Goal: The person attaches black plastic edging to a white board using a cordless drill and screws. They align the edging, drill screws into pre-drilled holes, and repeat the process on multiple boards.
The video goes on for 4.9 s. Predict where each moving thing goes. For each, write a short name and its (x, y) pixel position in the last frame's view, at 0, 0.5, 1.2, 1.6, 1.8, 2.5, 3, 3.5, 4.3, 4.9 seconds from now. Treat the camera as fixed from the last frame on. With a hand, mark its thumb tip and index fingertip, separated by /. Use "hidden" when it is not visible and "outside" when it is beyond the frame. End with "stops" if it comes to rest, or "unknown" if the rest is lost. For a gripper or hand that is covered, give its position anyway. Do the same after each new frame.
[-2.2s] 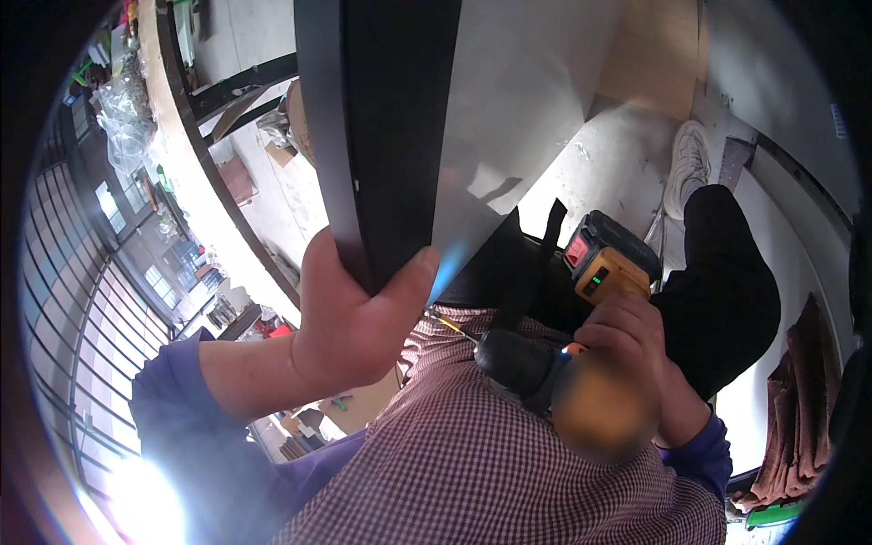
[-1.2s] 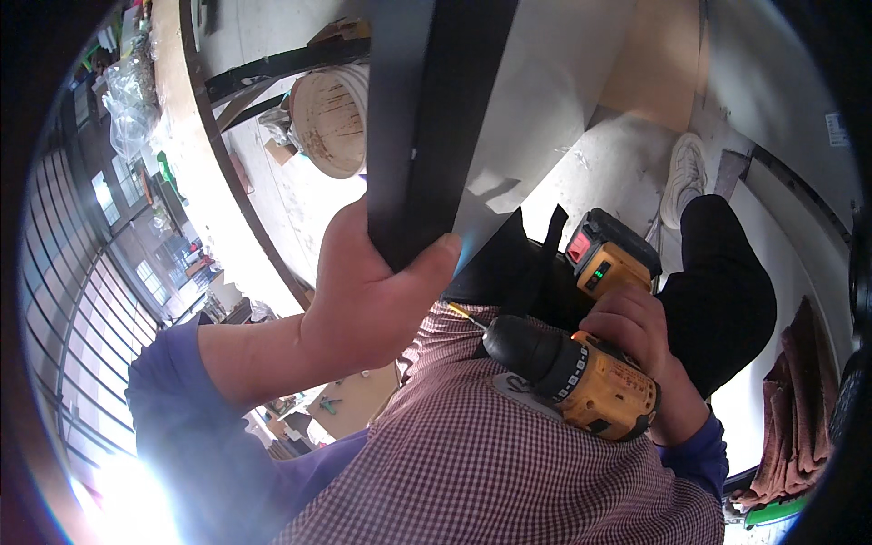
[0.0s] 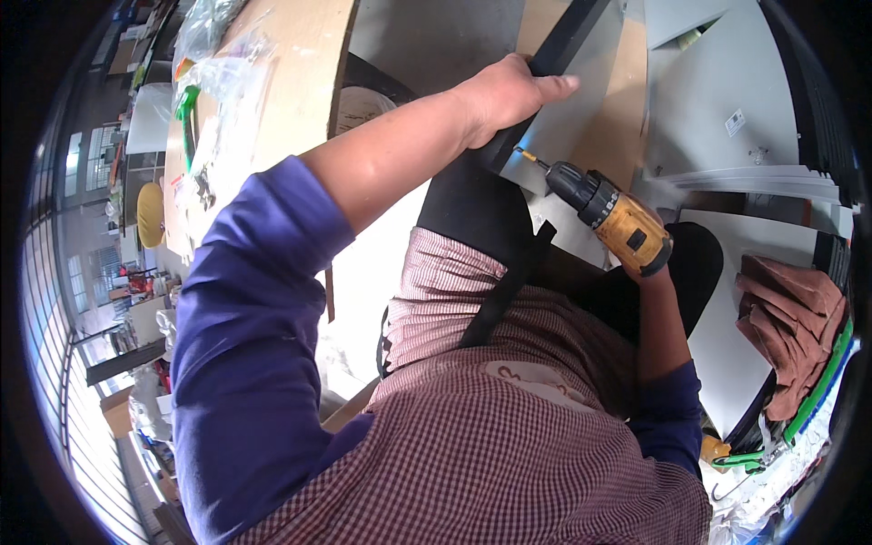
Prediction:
white board with black edging: (572, 95) (572, 101) (598, 93) (575, 78) (593, 79) (561, 91) (534, 120) (550, 100) (641, 96) (753, 86)
yellow and black cordless drill: (620, 225) (627, 216) (601, 227) (579, 227) (624, 208) (677, 219) (661, 233) (634, 221) (746, 302) (724, 388)
left hand: (577, 81)/(549, 89) (480, 160)/(497, 145) (470, 175)/(472, 169) (420, 146)/(438, 126) (490, 150)/(466, 96) (504, 76)/(482, 59) (492, 147)/(465, 135) (514, 105)/(490, 80) (563, 63)/outside (683, 195)/(712, 154)
right hand: (600, 231)/(608, 195) (610, 232)/(618, 204) (590, 244)/(595, 210) (578, 250)/(582, 217) (608, 229)/(619, 197) (654, 216)/(665, 208) (639, 227)/(645, 223) (614, 219)/(623, 210) (717, 310)/(744, 276) (701, 393)/(721, 370)

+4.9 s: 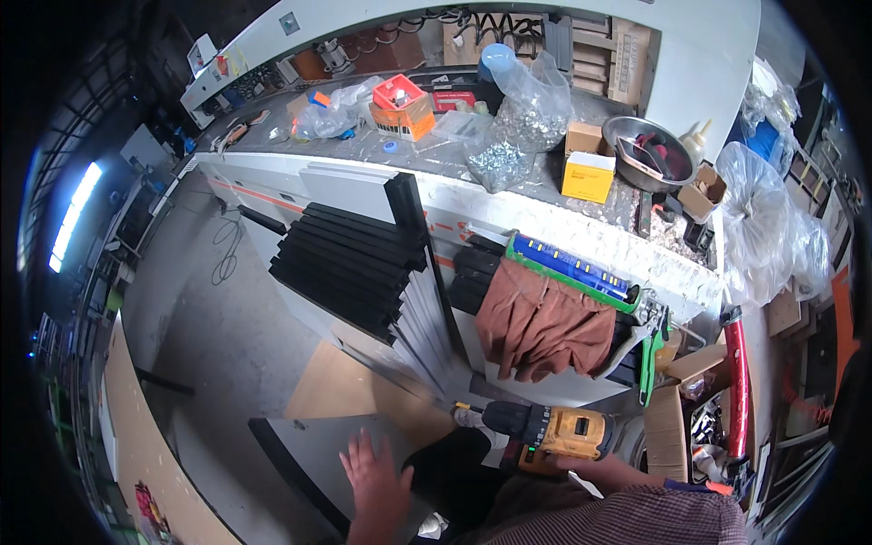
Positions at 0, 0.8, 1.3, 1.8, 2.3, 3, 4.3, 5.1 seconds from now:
white board with black edging: (327, 461) (322, 416) (322, 416) (322, 416) (322, 416) (322, 416) (322, 416) (336, 520)
yellow and black cordless drill: (561, 432) (599, 434) (592, 439) (587, 440) (583, 438) (582, 434) (522, 468) (509, 462)
small silver screw: hidden hidden hidden hidden hidden hidden (377, 457) (399, 442)
left hand: (411, 472)/(386, 443) (496, 164)/(495, 156) (498, 164)/(496, 159) (495, 163)/(489, 158) (478, 150)/(473, 149) (459, 162)/(464, 176) (363, 452)/(378, 456) (322, 532)/outside
right hand: (552, 466)/(547, 435) (589, 469)/(585, 441) (583, 468)/(579, 441) (580, 467)/(573, 441) (577, 469)/(570, 444) (572, 470)/(561, 447) (518, 504)/(502, 487) (510, 496)/(489, 477)

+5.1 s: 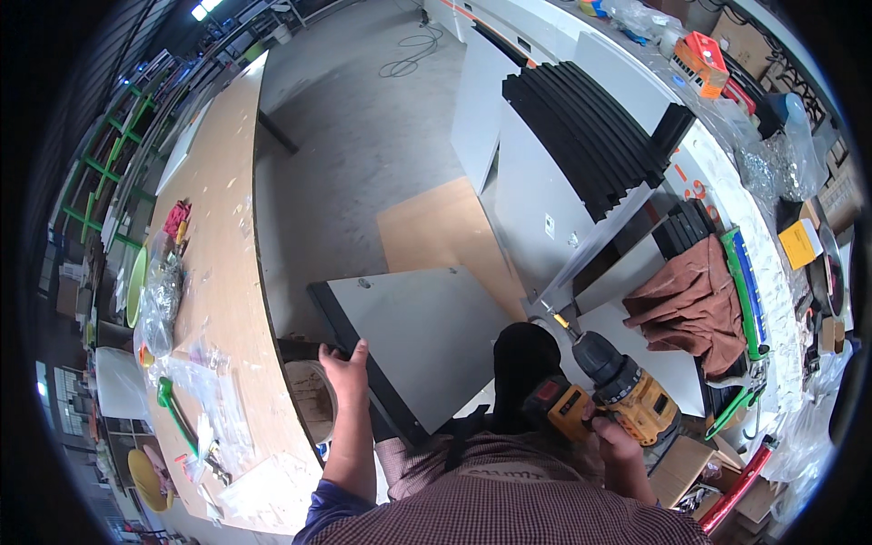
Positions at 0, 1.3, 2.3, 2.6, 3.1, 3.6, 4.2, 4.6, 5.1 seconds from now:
white board with black edging: (422, 341) (427, 316) (447, 253) (447, 258) (445, 264) (445, 263) (446, 251) stops
yellow and black cordless drill: (624, 395) (536, 296) (518, 299) (515, 300) (513, 303) (512, 301) (519, 314) (536, 350) (523, 313)
small silver screw: (548, 307) (452, 249) (423, 267) (418, 269) (412, 278) (412, 279) (403, 300) (393, 340) (404, 306)
left hand: (360, 340)/(320, 339) (387, 322)/(373, 311) (403, 226)/(418, 231) (396, 225)/(418, 228) (397, 223)/(419, 228) (396, 222)/(419, 229) (409, 226)/(426, 228) (397, 225)/(419, 232) (397, 222)/(420, 231)
right hand: (597, 427)/(597, 396) (527, 321)/(529, 297) (510, 306)/(501, 297) (511, 308)/(500, 294) (502, 309)/(498, 300) (504, 304)/(498, 300) (505, 323)/(496, 318) (520, 356)/(511, 353) (505, 319)/(502, 316)

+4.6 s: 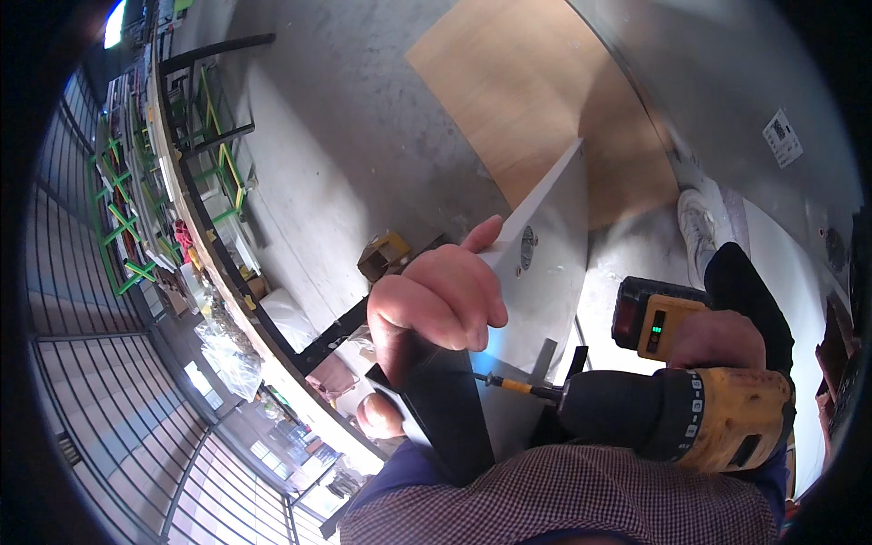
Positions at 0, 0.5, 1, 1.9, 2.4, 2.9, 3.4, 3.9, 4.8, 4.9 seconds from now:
white board with black edging: (531, 311) (535, 307) (546, 303) (522, 298) (518, 293) (517, 291) (506, 302) (489, 288) (452, 281) (453, 280)
small silver screw: (480, 377) (478, 379) (459, 380) (481, 374) (484, 379) (483, 381) (487, 375) (497, 381) (506, 381) (506, 380)
left hand: (360, 438)/(446, 347) (356, 445)/(446, 344) (358, 428)/(435, 339) (346, 436)/(435, 340) (353, 434)/(439, 341) (353, 436)/(435, 341) (364, 431)/(438, 345) (347, 436)/(432, 342) (370, 419)/(427, 335) (370, 420)/(426, 335)
right hand: (670, 416)/(661, 397) (660, 425)/(659, 395) (704, 430)/(669, 408) (674, 405)/(664, 370) (702, 427)/(667, 400) (708, 427)/(668, 399) (669, 428)/(652, 384) (681, 408)/(667, 381) (673, 390)/(673, 361) (672, 389)/(673, 361)

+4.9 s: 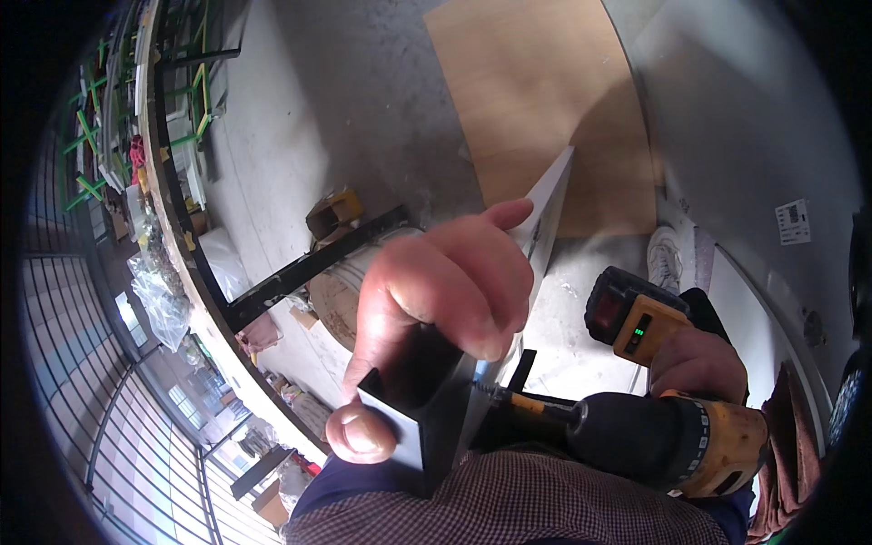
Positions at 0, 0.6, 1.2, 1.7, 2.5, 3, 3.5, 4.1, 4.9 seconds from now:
white board with black edging: (531, 286) (524, 274) (500, 270) (528, 323) (525, 373) (520, 371) (538, 380) (509, 375) (586, 414)
yellow and black cordless drill: (684, 431) (676, 428) (671, 410) (678, 404) (696, 510) hidden hidden hidden hidden
small silver screw: (482, 387) (481, 387) (482, 367) hidden hidden hidden hidden hidden hidden
left hand: (386, 469)/(470, 352) (387, 473)/(466, 349) (332, 463)/(461, 343) (337, 460)/(468, 339) (306, 238)/(409, 172) (325, 210)/(434, 175) (323, 251)/(449, 205) (394, 195)/(478, 152) (562, 368)/(569, 357)
right hand: (656, 422)/(660, 395) (643, 420)/(654, 374) (639, 410)/(637, 371) (654, 415)/(652, 360) (653, 540)/(704, 513) unknown

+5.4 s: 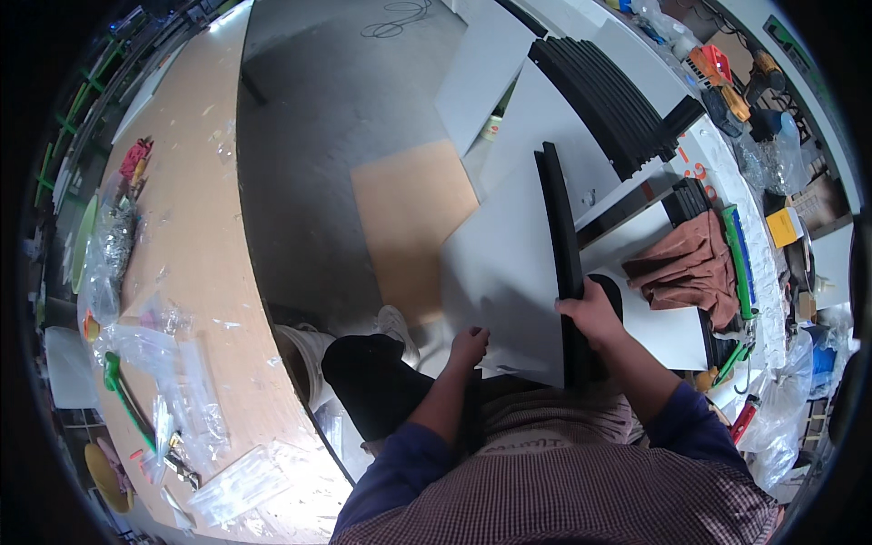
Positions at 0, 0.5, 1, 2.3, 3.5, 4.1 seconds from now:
white board with black edging: (511, 272) (531, 209) (520, 209) (508, 226) (484, 190) (488, 193)
left hand: (486, 327)/(488, 336) (488, 320)/(484, 319) (493, 319)/(475, 320) (433, 293)/(450, 280) (458, 335)/(474, 299) (457, 336)/(475, 304)
right hand: (559, 302)/(559, 287) (574, 197)/(571, 182) (586, 178)/(576, 157) (675, 308)/(671, 282) (469, 239)/(459, 200) (471, 239)/(458, 194)

